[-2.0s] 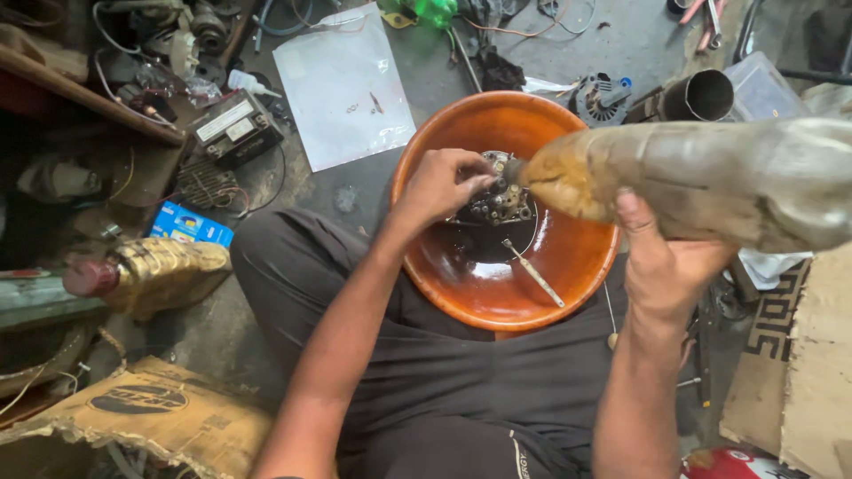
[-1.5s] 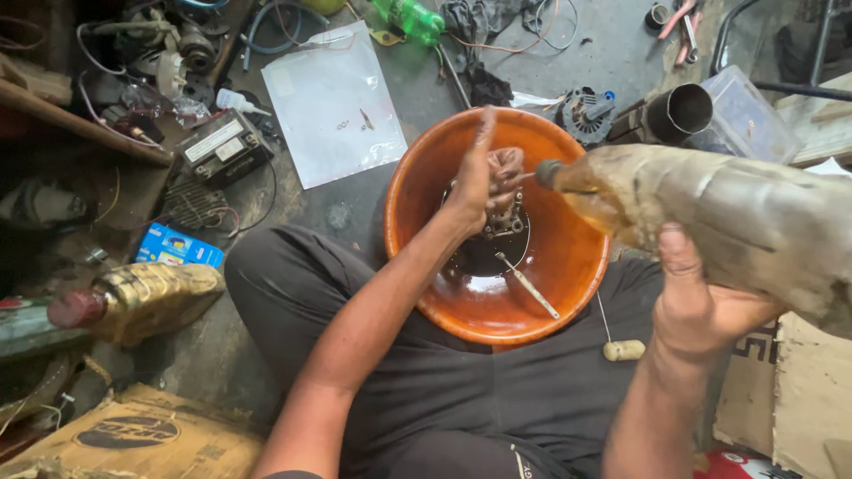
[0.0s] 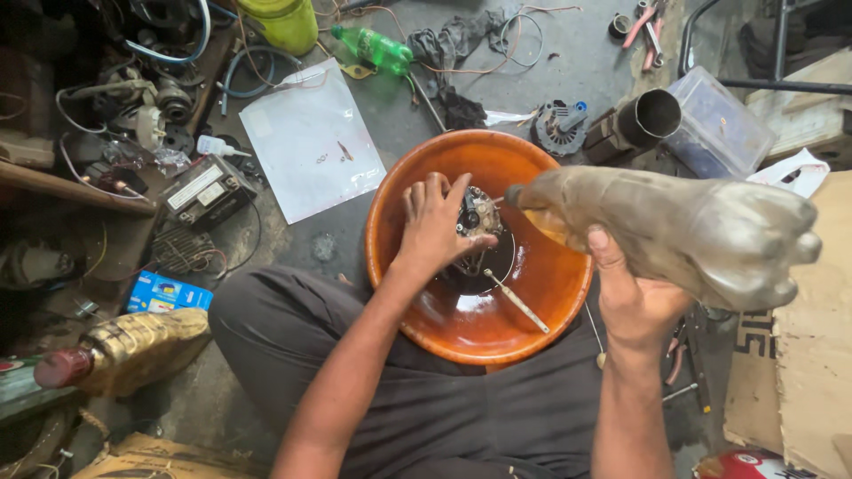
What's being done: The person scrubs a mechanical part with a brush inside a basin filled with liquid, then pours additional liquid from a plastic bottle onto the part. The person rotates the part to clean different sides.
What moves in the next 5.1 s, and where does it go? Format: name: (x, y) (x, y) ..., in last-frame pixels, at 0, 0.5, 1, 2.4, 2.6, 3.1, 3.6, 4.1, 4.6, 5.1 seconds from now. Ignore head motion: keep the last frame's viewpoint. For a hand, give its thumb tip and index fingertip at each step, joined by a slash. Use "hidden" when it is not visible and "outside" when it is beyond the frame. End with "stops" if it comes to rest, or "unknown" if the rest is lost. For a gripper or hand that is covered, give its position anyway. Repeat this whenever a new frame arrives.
large grimy plastic bottle with dark cap: (670, 229) (661, 228) (666, 225) (651, 216) (651, 218) (677, 231) (686, 240) (688, 250) (716, 265) (743, 277)
left hand: (490, 242)/(466, 173) (472, 232)/(472, 174) (459, 225)/(452, 176) (474, 242)/(457, 181) (470, 241)/(452, 185) (473, 256)/(452, 176) (488, 253)/(459, 173) (488, 259)/(436, 182) (489, 235)/(443, 183) (453, 217)/(473, 196)
right hand: (596, 231)/(647, 202) (592, 231)/(654, 201) (599, 229)/(684, 203) (578, 226)/(633, 194) (577, 223)/(641, 192) (603, 236)/(670, 206) (611, 242)/(692, 218) (617, 251)/(713, 230) (660, 264)/(784, 253) (691, 281)/(832, 264)

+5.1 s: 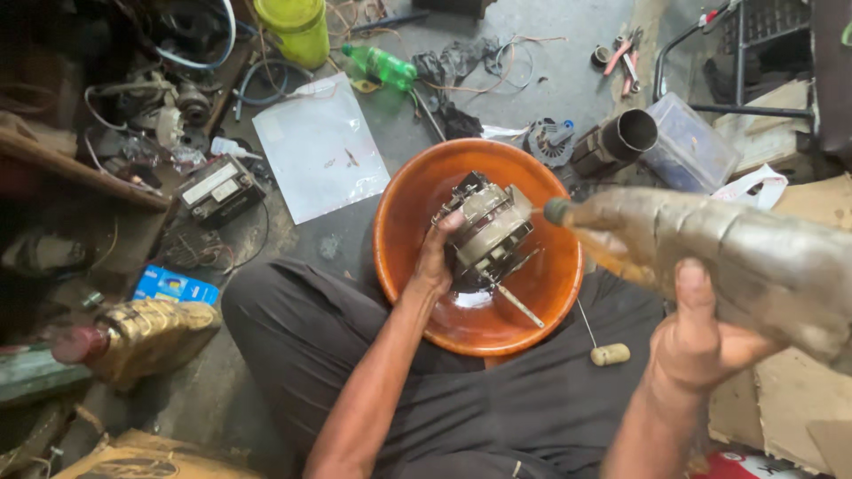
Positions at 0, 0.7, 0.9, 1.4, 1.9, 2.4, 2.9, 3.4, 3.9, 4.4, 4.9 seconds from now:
large grimy plastic bottle with dark cap: (719, 259) (716, 219) (720, 222) (720, 219) (734, 242) (744, 232) (712, 218) (719, 209) (722, 222) (708, 222) (707, 221)
left hand: (453, 218)/(471, 202) (434, 203)/(472, 197) (438, 205)/(477, 198) (443, 202)/(473, 198) (425, 204)/(474, 201) (438, 205)/(479, 199) (458, 209)/(486, 206) (443, 203)/(471, 198) (441, 203)/(470, 196) (454, 204)/(486, 204) (462, 209)/(493, 207)
right hand: (674, 266)/(792, 244) (680, 239)/(788, 202) (681, 239)/(808, 207) (648, 227)/(771, 201) (689, 245)/(823, 221) (688, 237)/(826, 214) (641, 231)/(769, 197) (671, 223)/(809, 196) (674, 230)/(812, 201) (648, 235)/(780, 198) (644, 235)/(776, 196)

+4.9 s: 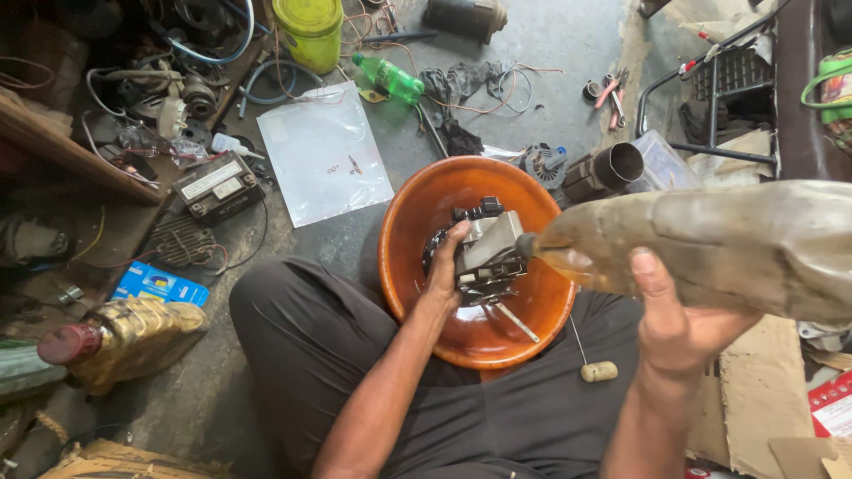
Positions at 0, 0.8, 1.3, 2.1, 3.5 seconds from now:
large grimy plastic bottle with dark cap: (706, 249) (691, 262) (701, 288) (605, 264) (639, 189)
metal alternator: (485, 251) (476, 242) (477, 239) (445, 236) (457, 238)
left hand: (464, 223)/(491, 224) (445, 216)/(467, 215) (444, 217)/(464, 214) (405, 220)/(452, 216) (409, 217)/(459, 212)
right hand: (648, 258)/(767, 230) (628, 272)/(733, 248) (643, 290)/(758, 269) (557, 275)/(597, 247) (580, 212)/(625, 172)

